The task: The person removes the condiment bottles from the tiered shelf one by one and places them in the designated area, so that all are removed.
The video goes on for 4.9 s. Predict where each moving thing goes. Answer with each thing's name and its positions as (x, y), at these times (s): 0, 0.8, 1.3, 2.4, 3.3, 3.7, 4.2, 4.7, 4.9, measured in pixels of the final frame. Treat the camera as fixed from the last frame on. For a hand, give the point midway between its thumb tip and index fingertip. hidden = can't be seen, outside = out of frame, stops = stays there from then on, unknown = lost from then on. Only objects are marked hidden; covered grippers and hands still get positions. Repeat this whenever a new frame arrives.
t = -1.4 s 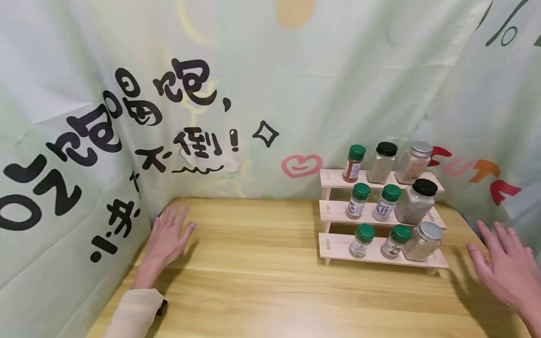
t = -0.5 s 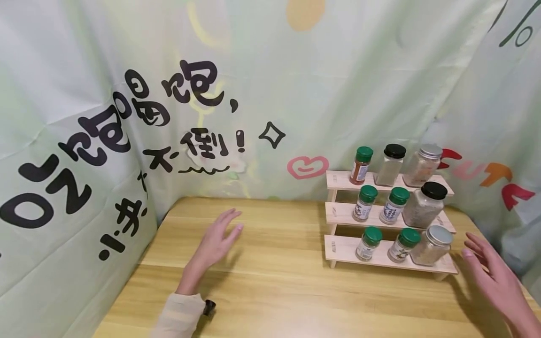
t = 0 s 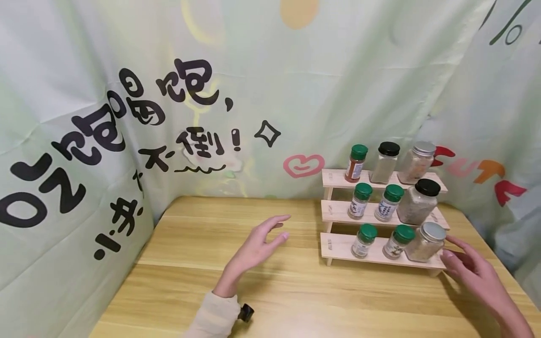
small green-capped spice bottle with white label: (363, 241) (363, 241) (364, 241) (349, 240) (303, 214) (291, 209) (292, 215) stops
left hand: (294, 227) (344, 233) (369, 233) (358, 232) (308, 207) (295, 202) stops

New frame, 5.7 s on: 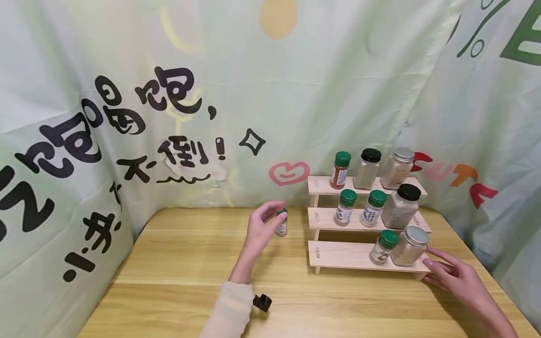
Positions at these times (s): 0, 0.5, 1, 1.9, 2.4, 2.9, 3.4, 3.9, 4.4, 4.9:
small green-capped spice bottle with dark-marked label: (384, 247) (384, 247) (384, 247) (384, 247) (385, 247) (385, 249) (378, 251) (363, 254) (335, 247) (311, 239)
left hand: (290, 210) (309, 218) (339, 239) (385, 240) (400, 239) (399, 241) (393, 243) (376, 247) (346, 239) (319, 229)

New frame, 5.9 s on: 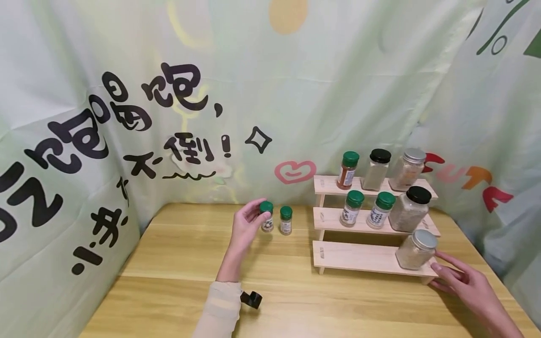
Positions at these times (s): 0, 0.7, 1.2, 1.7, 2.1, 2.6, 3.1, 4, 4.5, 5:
left hand: (272, 207) (267, 213) (270, 212) (265, 210) (266, 204) (289, 210) (305, 217) (376, 237) (412, 238) (430, 242)

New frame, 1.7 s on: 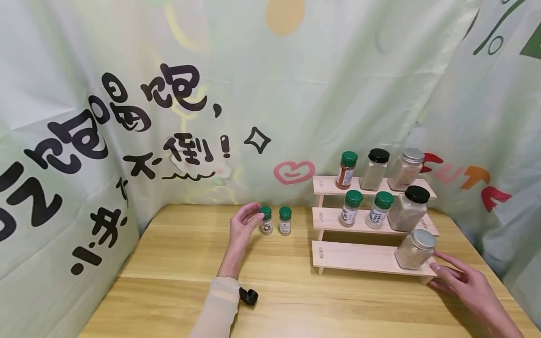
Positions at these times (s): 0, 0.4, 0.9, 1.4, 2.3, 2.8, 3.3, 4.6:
left hand: (264, 210) (265, 204) (288, 210) (303, 217) (374, 236) (411, 237) (429, 241) (429, 245)

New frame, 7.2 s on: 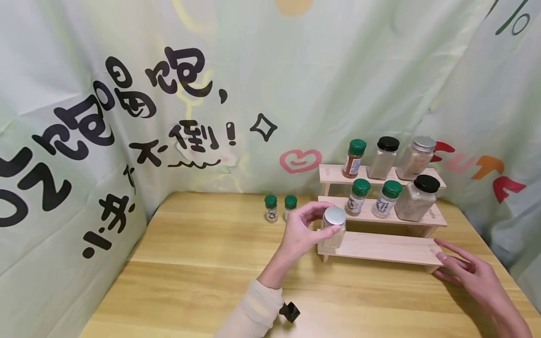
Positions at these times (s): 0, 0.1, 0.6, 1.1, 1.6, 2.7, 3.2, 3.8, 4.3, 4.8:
square glass spice jar with silver lid: (332, 228) (329, 227) (310, 218) (293, 209) (270, 204) (248, 203) (250, 207) (250, 208) stops
left hand: (342, 219) (338, 218) (317, 210) (298, 200) (275, 193) (252, 193) (252, 197) (252, 200) (252, 199) (249, 189)

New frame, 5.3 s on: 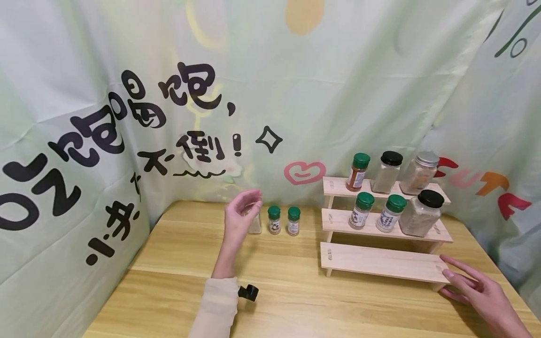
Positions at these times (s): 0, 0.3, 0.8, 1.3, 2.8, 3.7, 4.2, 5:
green-capped spice bottle with handwritten white label: (361, 211) (361, 211) (361, 211) (361, 211) (361, 211) (364, 214) (356, 219) (343, 233)
left hand: (264, 199) (273, 200) (289, 206) (309, 217) (371, 200) (375, 204) (369, 210) (356, 223)

